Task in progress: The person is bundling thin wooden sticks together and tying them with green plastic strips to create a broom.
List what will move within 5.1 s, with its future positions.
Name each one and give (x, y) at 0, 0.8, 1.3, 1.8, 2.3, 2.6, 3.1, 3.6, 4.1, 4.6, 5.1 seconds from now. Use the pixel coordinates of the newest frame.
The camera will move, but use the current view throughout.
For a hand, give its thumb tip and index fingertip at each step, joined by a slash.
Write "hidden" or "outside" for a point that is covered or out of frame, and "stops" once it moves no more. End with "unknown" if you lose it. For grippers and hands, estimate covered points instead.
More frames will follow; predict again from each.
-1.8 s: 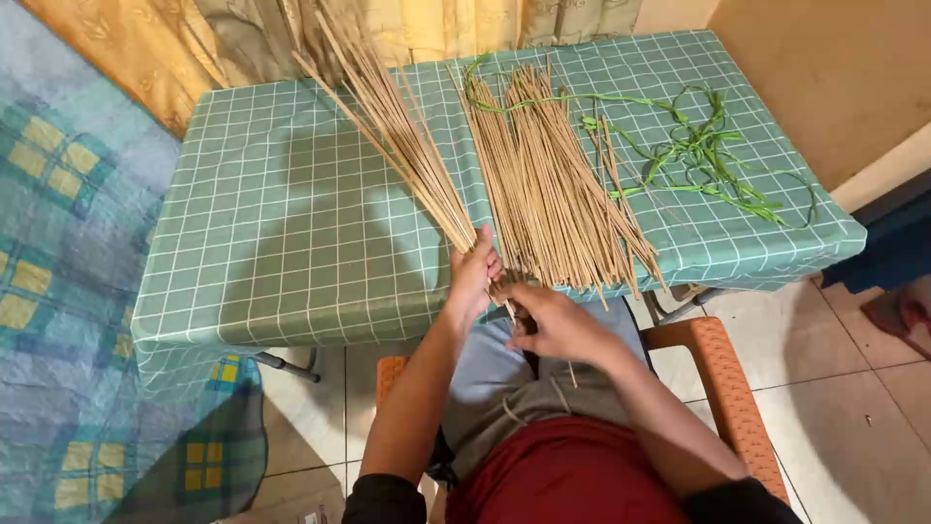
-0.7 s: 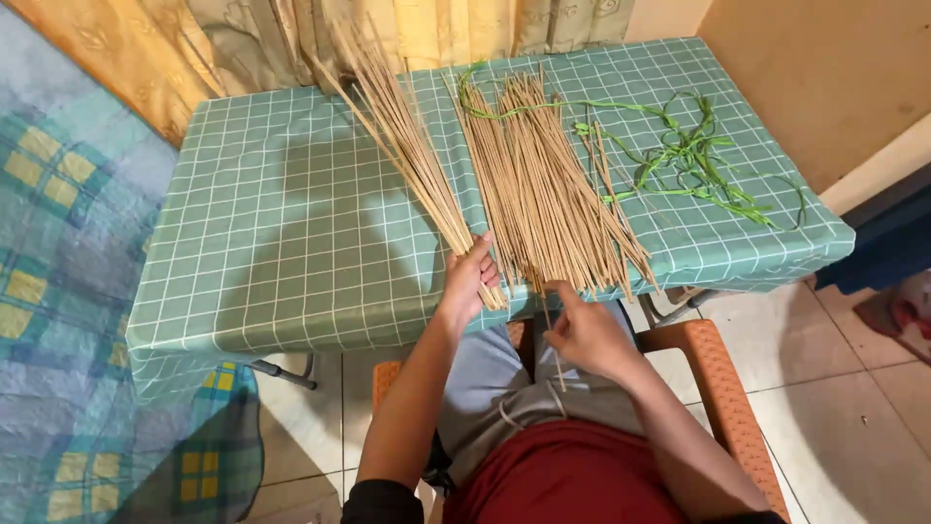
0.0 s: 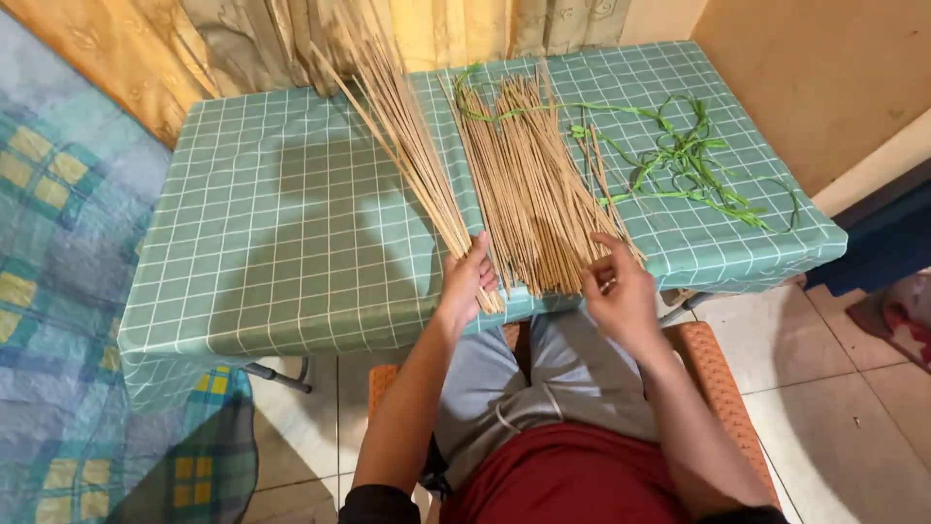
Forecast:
bundle of thin wooden sticks: (419, 164) (448, 174) (398, 183) (431, 170) (430, 173) (437, 174) (437, 176) (436, 166) (436, 173) (428, 166) (452, 167)
left hand: (486, 230)/(482, 255) (502, 240)/(481, 258) (501, 235)/(503, 257) (494, 232)/(488, 265) (491, 231)/(483, 259) (496, 234)/(486, 264) (495, 234)/(486, 264) (472, 225)/(480, 260) (473, 237)/(486, 262) (504, 247)/(486, 258) (506, 249)/(494, 260)
right hand: (589, 279)/(591, 239) (504, 298)/(503, 289) (526, 324)/(528, 316) (508, 331)/(507, 319) (527, 268)/(532, 250) (534, 263)/(534, 234) (538, 254)/(542, 226) (523, 308)/(511, 288) (494, 296)/(491, 267) (497, 296)/(492, 276) (557, 257)/(561, 238)

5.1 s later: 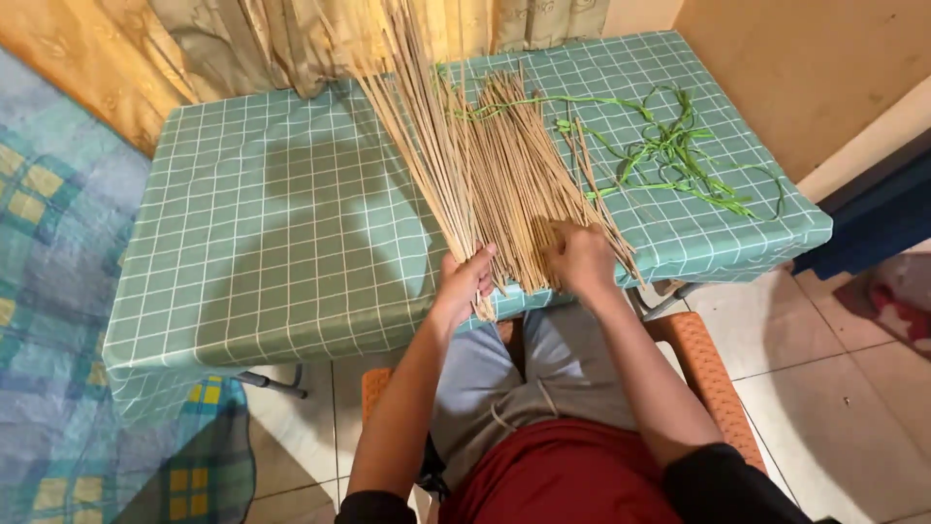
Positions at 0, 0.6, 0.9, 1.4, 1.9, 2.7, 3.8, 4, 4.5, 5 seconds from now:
bundle of thin wooden sticks: (436, 167) (437, 174) (432, 173) (428, 163) (420, 173) stops
left hand: (495, 247)/(483, 259) (494, 247)/(482, 258) (478, 230)/(478, 260) (475, 234)/(474, 259) (481, 245)/(469, 258) (481, 244)/(471, 256) (476, 234)/(464, 261) (476, 231)/(467, 259) (466, 233)/(467, 261) (480, 232)/(479, 256)
right hand: (546, 254)/(550, 234) (557, 239)/(565, 208) (525, 270)/(517, 249) (485, 292)/(473, 281) (490, 272)/(490, 262) (512, 219)/(504, 210) (494, 340)/(502, 341) (508, 317)/(508, 318) (489, 302)/(488, 304) (503, 291)/(501, 290)

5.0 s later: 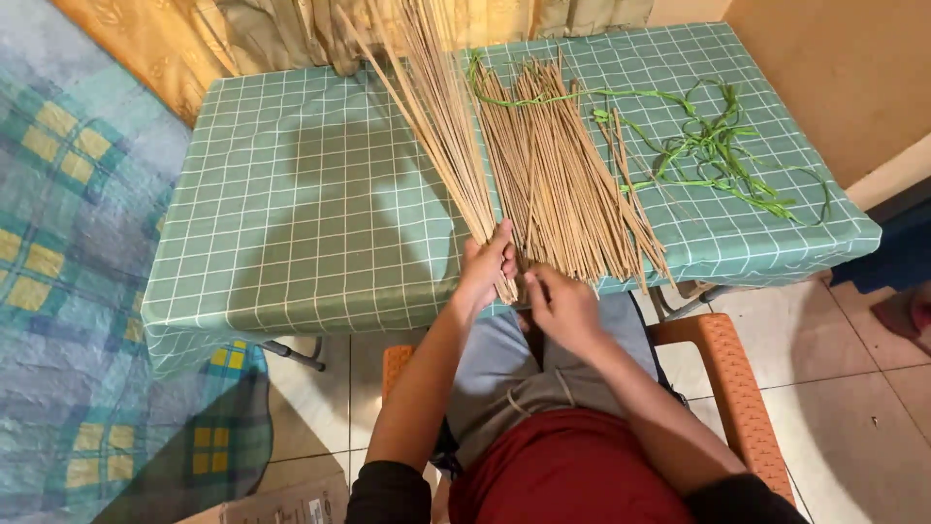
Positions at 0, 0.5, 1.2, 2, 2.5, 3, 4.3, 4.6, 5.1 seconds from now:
left hand: (511, 217)/(508, 241) (509, 217)/(503, 245) (519, 226)/(512, 246) (491, 209)/(497, 244) (496, 210)/(495, 253) (505, 215)/(497, 253) stops
right hand: (530, 278)/(527, 277) (531, 280)/(528, 273) (516, 287)/(519, 265) (506, 316)/(510, 298) (509, 319)/(513, 306) unknown

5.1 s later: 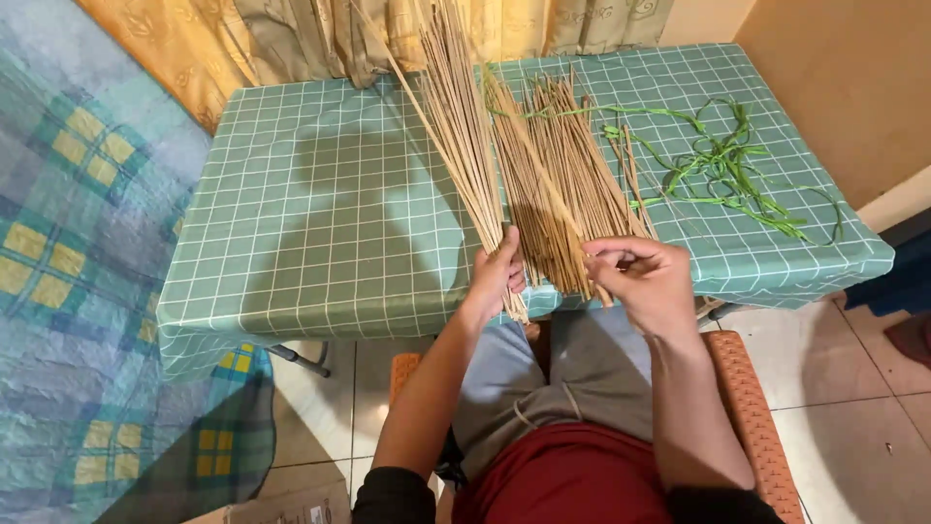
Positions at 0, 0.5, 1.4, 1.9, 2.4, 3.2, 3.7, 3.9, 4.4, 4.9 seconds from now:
right hand: (587, 267)/(590, 243) (519, 281)/(516, 262) (545, 289)/(557, 298) (576, 267)/(574, 273) (509, 280)/(515, 283) (585, 265)/(590, 265) (585, 250)/(584, 250) (566, 254)/(565, 246) (587, 252)/(591, 237) (514, 288)/(511, 281)

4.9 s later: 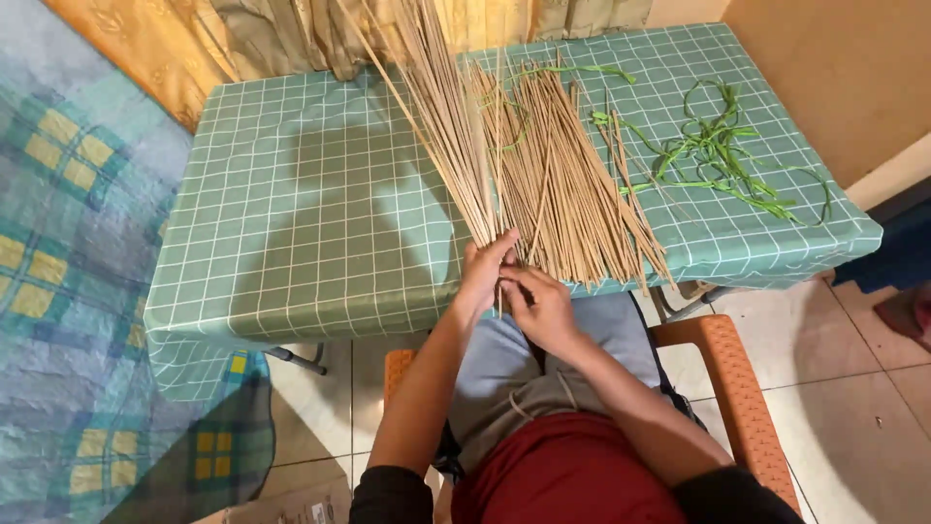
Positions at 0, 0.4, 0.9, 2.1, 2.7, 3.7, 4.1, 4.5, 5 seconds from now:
bundle of thin wooden sticks: (458, 153) (459, 154) (453, 155) (463, 155) (434, 155) (390, 146) (399, 143) (407, 135) (499, 153)
green plastic strip: (516, 90) (516, 90) (516, 90) (516, 90) (516, 90) (502, 68) outside (740, 114) (723, 130)
left hand: (517, 228)/(511, 251) (523, 246)/(515, 252) (519, 237)/(501, 245) (523, 228)/(509, 246) (507, 220)/(496, 244) (485, 226)/(464, 234) (493, 226)/(475, 234) (483, 218)/(477, 247) (542, 257)/(523, 283)
right hand: (505, 281)/(502, 273) (501, 218)/(513, 191) (531, 251)/(525, 237) (504, 304)/(504, 279) (504, 298)/(503, 273) (583, 99)/(577, 99) (865, 20)/(889, 15) (683, 117)/(691, 116) (463, 152)/(497, 122)

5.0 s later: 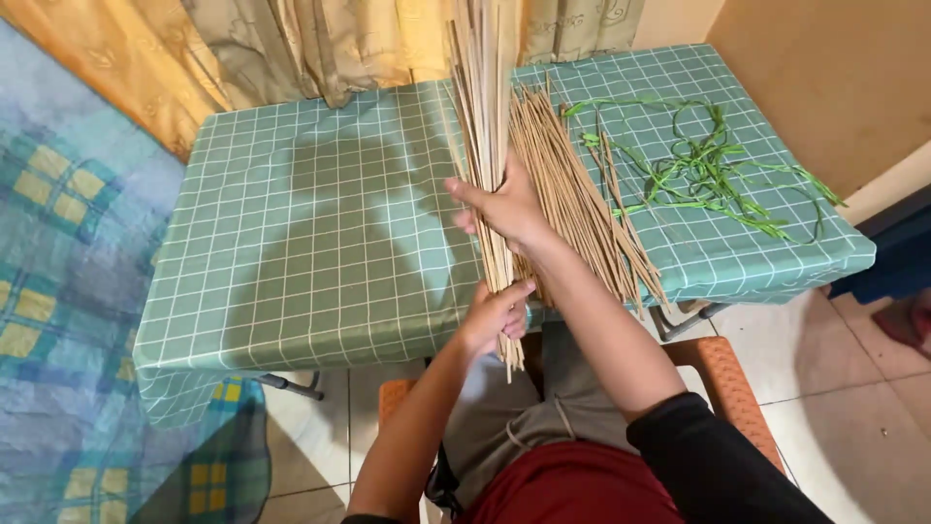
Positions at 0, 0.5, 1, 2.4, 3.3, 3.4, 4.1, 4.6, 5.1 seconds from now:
bundle of thin wooden sticks: (489, 178) (499, 172) (505, 177) (441, 188) (390, 188) (387, 186) (439, 193) (420, 191) (419, 187)
left hand: (536, 279)/(517, 306) (537, 292)/(496, 247) (525, 265)/(498, 238) (491, 243)/(492, 266) (492, 251)/(481, 275) (501, 257)/(481, 275) (496, 260)/(471, 277) (476, 242)/(473, 275) (488, 253)/(477, 262)
right hand: (452, 179)/(486, 147) (477, 163)/(481, 152) (534, 191)/(552, 174) (502, 298)/(497, 287) (523, 327)/(506, 314) (519, 321)/(503, 309) (542, 233)/(547, 240) (502, 323)/(499, 326) (489, 336)/(497, 343)

